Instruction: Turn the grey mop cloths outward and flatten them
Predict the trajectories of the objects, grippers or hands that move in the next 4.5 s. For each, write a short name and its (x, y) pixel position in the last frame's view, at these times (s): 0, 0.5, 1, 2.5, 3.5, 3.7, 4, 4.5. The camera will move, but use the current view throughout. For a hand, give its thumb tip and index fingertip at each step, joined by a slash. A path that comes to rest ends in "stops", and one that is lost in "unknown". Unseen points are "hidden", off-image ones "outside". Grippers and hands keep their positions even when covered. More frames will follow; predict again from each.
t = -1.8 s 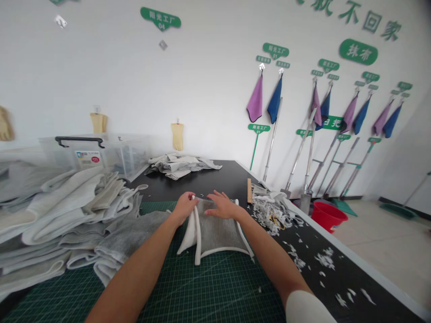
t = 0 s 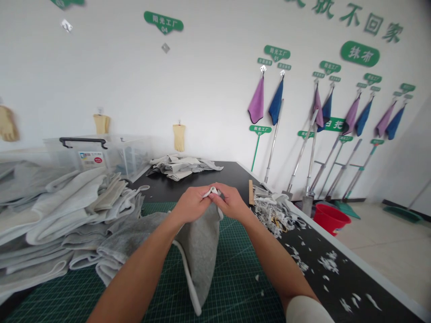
grey mop cloth with white trim: (201, 242) (199, 235) (197, 233) (199, 237) (207, 222) (211, 222) (213, 227) (212, 221)
left hand: (213, 196)/(218, 199) (212, 189)/(213, 188) (209, 191)/(214, 191) (213, 192)/(217, 191) (193, 208)/(188, 211) (198, 208)/(197, 210) (205, 213)/(196, 209) (195, 208)/(198, 202)
right hand: (211, 195)/(207, 190) (217, 193)/(212, 191) (216, 193)/(220, 193) (216, 192)/(220, 202) (231, 177)/(231, 185) (235, 175)/(235, 183) (240, 173)/(240, 183) (245, 170)/(244, 181)

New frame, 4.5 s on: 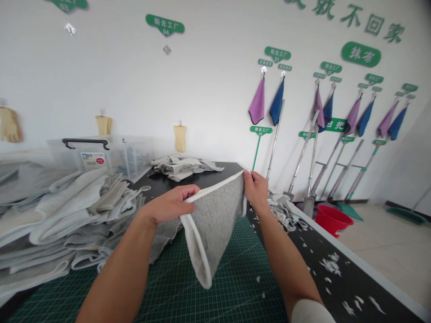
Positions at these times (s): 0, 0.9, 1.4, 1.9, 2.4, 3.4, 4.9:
grey mop cloth with white trim: (213, 223) (210, 206) (208, 204) (205, 204) (192, 210) (203, 230) (215, 227)
left hand: (196, 209)/(199, 203) (183, 185)/(186, 185) (174, 185)/(180, 182) (174, 183)/(180, 181) (184, 183)/(185, 184) (211, 196)/(211, 186) (192, 176)/(185, 170)
right hand: (246, 171)/(245, 182) (252, 169)/(251, 181) (251, 171)/(249, 181) (249, 171)/(248, 181) (237, 176)/(235, 170) (212, 201)/(212, 203) (241, 175)/(245, 178)

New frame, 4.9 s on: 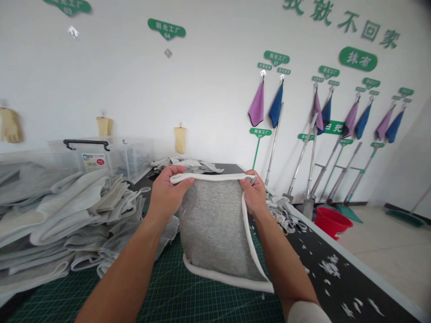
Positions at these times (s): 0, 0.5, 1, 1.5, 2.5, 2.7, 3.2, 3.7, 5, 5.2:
grey mop cloth with white trim: (215, 228) (204, 225) (203, 253) (205, 257) (205, 260) (204, 258) (224, 220) (218, 208) (218, 234) (219, 235)
left hand: (193, 178)/(186, 171) (197, 185)/(194, 176) (210, 200)/(207, 194) (214, 195)/(217, 190) (222, 204)/(210, 216) (224, 204)/(209, 217) (197, 213)/(193, 216) (184, 179)/(179, 176) (204, 213)/(204, 201) (212, 221)/(216, 216)
right hand: (241, 177)/(245, 180) (234, 192)/(236, 172) (215, 201)/(209, 193) (220, 199)/(211, 190) (220, 200)/(226, 202) (221, 200)/(230, 200) (259, 172)/(263, 178) (265, 168)/(262, 173) (230, 207)/(231, 203) (224, 210)/(223, 206)

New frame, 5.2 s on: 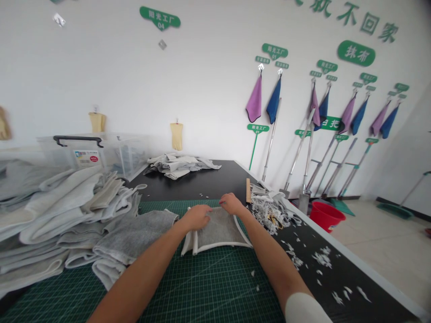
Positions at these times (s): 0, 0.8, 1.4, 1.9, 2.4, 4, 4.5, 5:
grey mop cloth with white trim: (215, 231) (215, 231) (215, 231) (214, 231) (214, 230) (212, 226) (197, 222) (201, 228)
left hand: (208, 217)/(212, 212) (208, 220)/(210, 217) (208, 220)/(210, 217) (208, 220)/(209, 217) (208, 220)/(209, 217) (200, 215)/(200, 214) (186, 205)/(184, 204) (202, 215)/(205, 207)
right hand: (220, 205)/(220, 202) (215, 211)/(215, 208) (214, 214)/(214, 210) (216, 205)/(217, 202) (219, 203)/(220, 200) (219, 204)/(220, 200) (197, 222)/(200, 219) (205, 207)/(197, 207)

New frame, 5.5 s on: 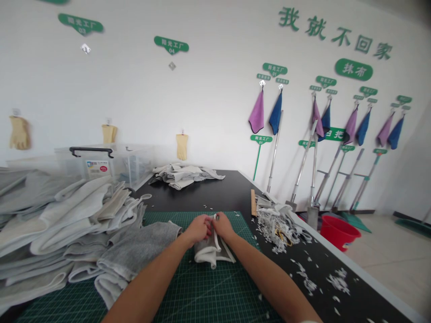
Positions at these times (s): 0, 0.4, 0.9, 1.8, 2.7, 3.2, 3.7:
grey mop cloth with white trim: (211, 245) (210, 246) (208, 247) (206, 214) (208, 216) (207, 223) (207, 223)
left hand: (208, 226)/(213, 222) (203, 226)/(211, 221) (199, 221)/(206, 218) (200, 213)/(202, 207) (199, 212)/(196, 203) (200, 215)/(199, 196) (202, 216)/(204, 209)
right hand: (214, 220)/(215, 216) (210, 223)/(212, 224) (208, 223)/(206, 221) (207, 213)/(206, 207) (211, 212)/(209, 207) (207, 218)/(203, 213) (207, 216)/(204, 214)

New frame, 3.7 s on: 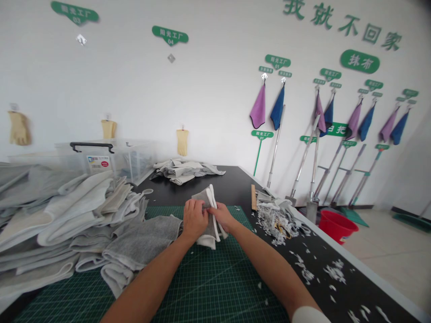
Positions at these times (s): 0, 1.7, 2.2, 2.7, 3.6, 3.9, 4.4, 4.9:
grey mop cloth with white trim: (209, 217) (149, 239) (147, 243) stops
left hand: (204, 210)/(206, 203) (226, 237)/(229, 238) (226, 237)/(230, 239) (243, 255)/(243, 246) (248, 283)/(247, 268) (247, 282)/(247, 267) (247, 281)/(247, 267) (248, 288)/(247, 268)
right hand: (209, 210)/(206, 208) (157, 214)/(160, 217) (152, 238)/(163, 242) unknown

